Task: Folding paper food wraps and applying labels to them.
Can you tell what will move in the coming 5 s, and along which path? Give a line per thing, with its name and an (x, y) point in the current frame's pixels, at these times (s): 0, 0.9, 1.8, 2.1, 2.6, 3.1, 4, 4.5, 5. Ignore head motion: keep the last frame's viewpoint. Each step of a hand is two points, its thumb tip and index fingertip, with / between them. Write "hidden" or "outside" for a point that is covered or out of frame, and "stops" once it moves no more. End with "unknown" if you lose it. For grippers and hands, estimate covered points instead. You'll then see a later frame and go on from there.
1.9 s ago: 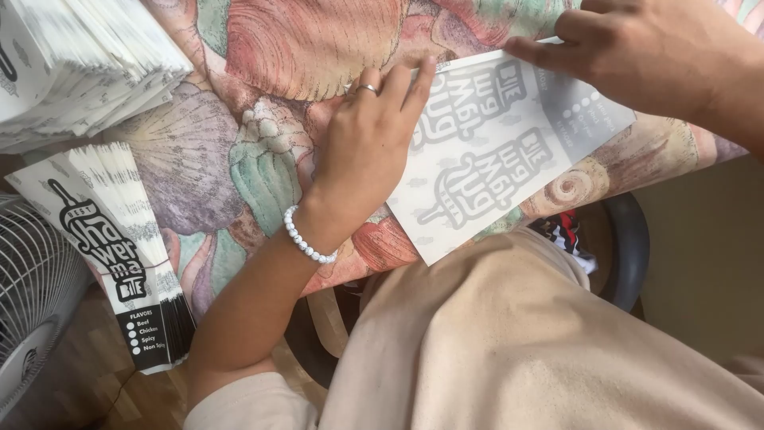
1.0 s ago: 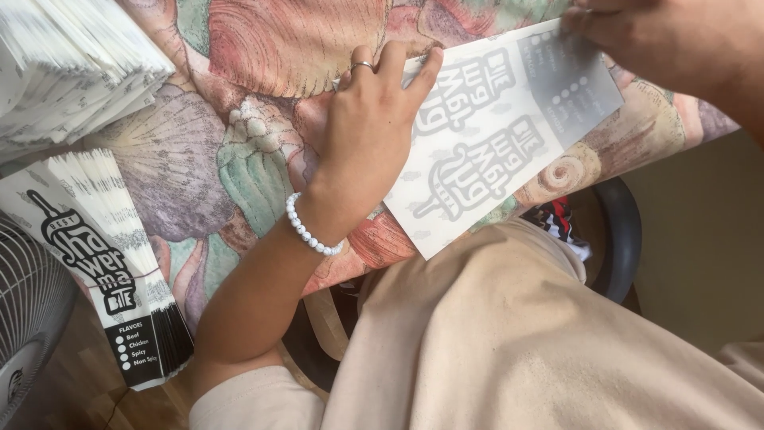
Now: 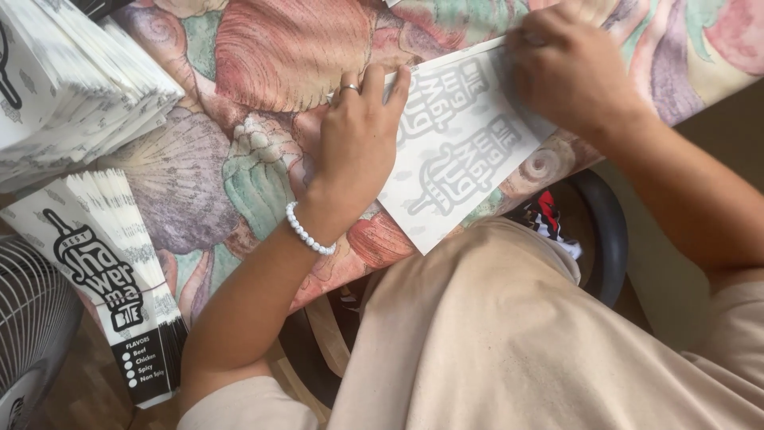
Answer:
white printed shawarma paper wrap: (460, 137) (450, 140) (454, 134) (446, 139) (450, 136) (453, 135) outside (482, 35) (474, 69)
left hand: (370, 115)/(401, 70) (358, 109)/(389, 71) (358, 117)/(386, 74) (365, 116)/(381, 75) (457, 109)/(427, 50) (463, 112)/(442, 47) (422, 29)/(414, 18) (356, 51)/(377, 12) (365, 75)/(365, 64)
right hand: (526, 55)/(508, 45) (435, 74)/(429, 70) (529, 58)/(514, 39) (418, 90)/(407, 82) (508, 48)/(499, 41) (516, 48)/(502, 38) outside unknown

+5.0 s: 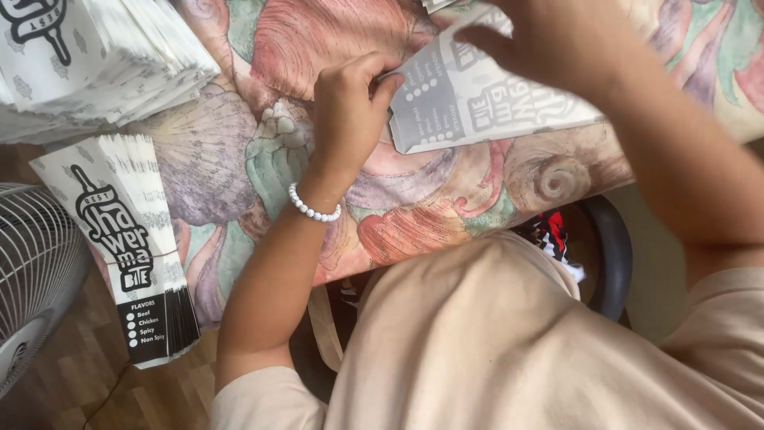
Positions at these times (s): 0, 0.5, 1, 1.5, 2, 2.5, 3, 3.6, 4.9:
white printed shawarma paper wrap: (507, 86) (521, 92) (532, 97) (515, 94) stops
left hand: (400, 79)/(402, 69) (407, 112)/(415, 112) (417, 145)/(420, 144) (418, 143)/(419, 141) (410, 141)/(416, 139) (409, 141)/(414, 147) (411, 140)/(412, 148) (420, 139)/(426, 145) (418, 150)/(430, 142)
right hand: (469, 50)/(458, 17) (453, 168)/(452, 150) (462, 169)/(457, 156) (458, 140)/(453, 137) (488, 140)/(481, 136) (512, 130)/(501, 131) (564, 120)/(546, 123) (498, 138)/(493, 137) (560, 125)/(552, 123)

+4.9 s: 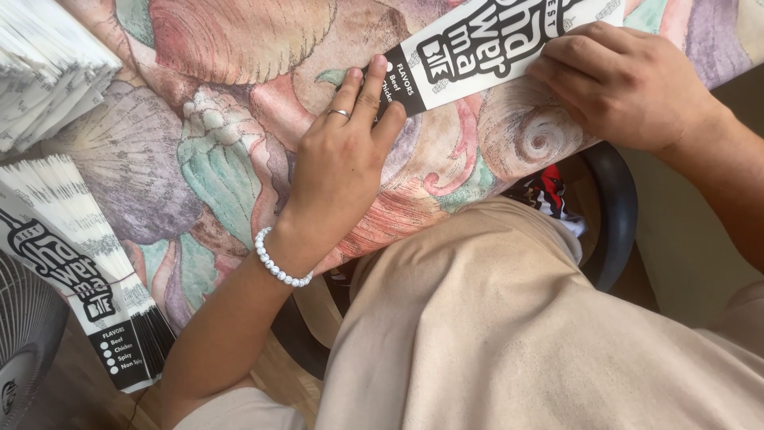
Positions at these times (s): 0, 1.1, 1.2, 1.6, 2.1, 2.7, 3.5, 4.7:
white printed shawarma paper wrap: (489, 42) (493, 35) (493, 31) (490, 36) (488, 42) (491, 30) (502, 30) (524, 16)
left hand: (380, 123)/(392, 112) (381, 116)/(399, 103) (384, 111)/(399, 99) (394, 124)/(416, 105) (399, 112)/(401, 115) (372, 129)/(444, 85) (384, 127)/(420, 82) (386, 118)/(398, 71)

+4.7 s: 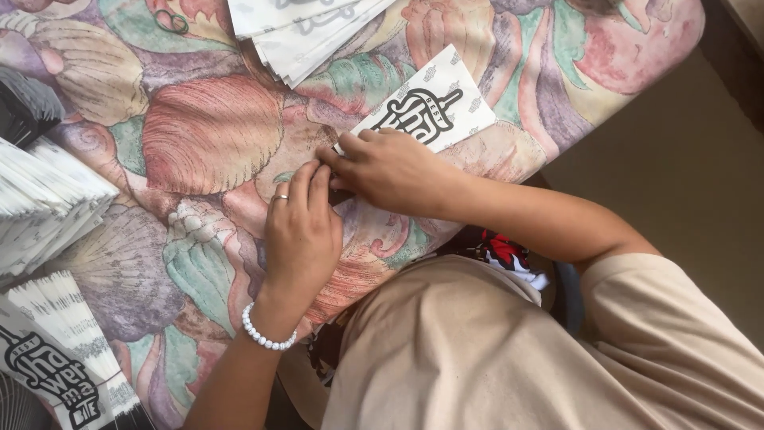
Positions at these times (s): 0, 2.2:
white printed shawarma paper wrap: (406, 125) outside
left hand: (326, 205)/(329, 171) (271, 48)/(257, 21)
right hand: (335, 183)/(323, 152) (330, 15)/(320, 9)

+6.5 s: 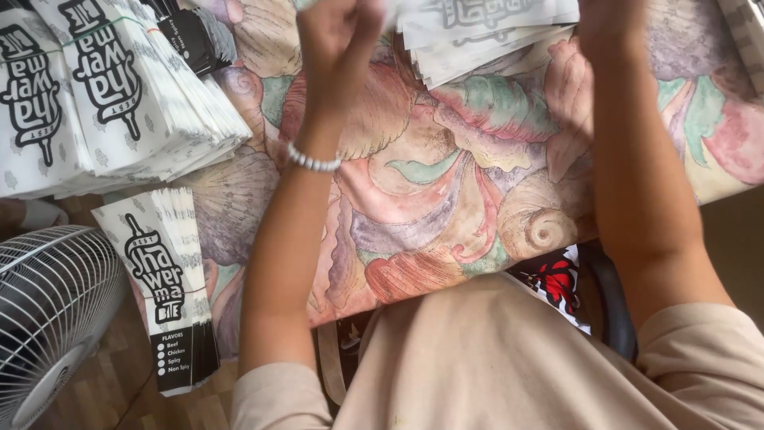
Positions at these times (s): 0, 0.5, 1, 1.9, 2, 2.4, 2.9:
white printed shawarma paper wrap: (483, 21) (468, 98) (465, 114) (470, 101) (478, 95) (485, 101) (491, 96)
left hand: (360, 20)/(393, 9) (384, 115)/(360, 70) (381, 119)/(378, 96) (400, 132)/(405, 115) (397, 132)/(403, 113) (410, 138)/(407, 115) (420, 136)/(418, 118)

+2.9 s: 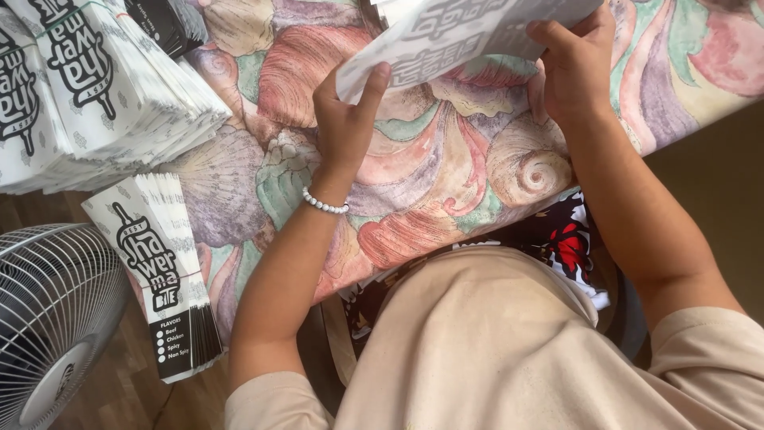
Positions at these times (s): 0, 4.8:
white printed shawarma paper wrap: (460, 33) (400, 10)
left hand: (387, 73)/(386, 61) (321, 57)/(330, 55)
right hand: (535, 28)/(554, 0) outside

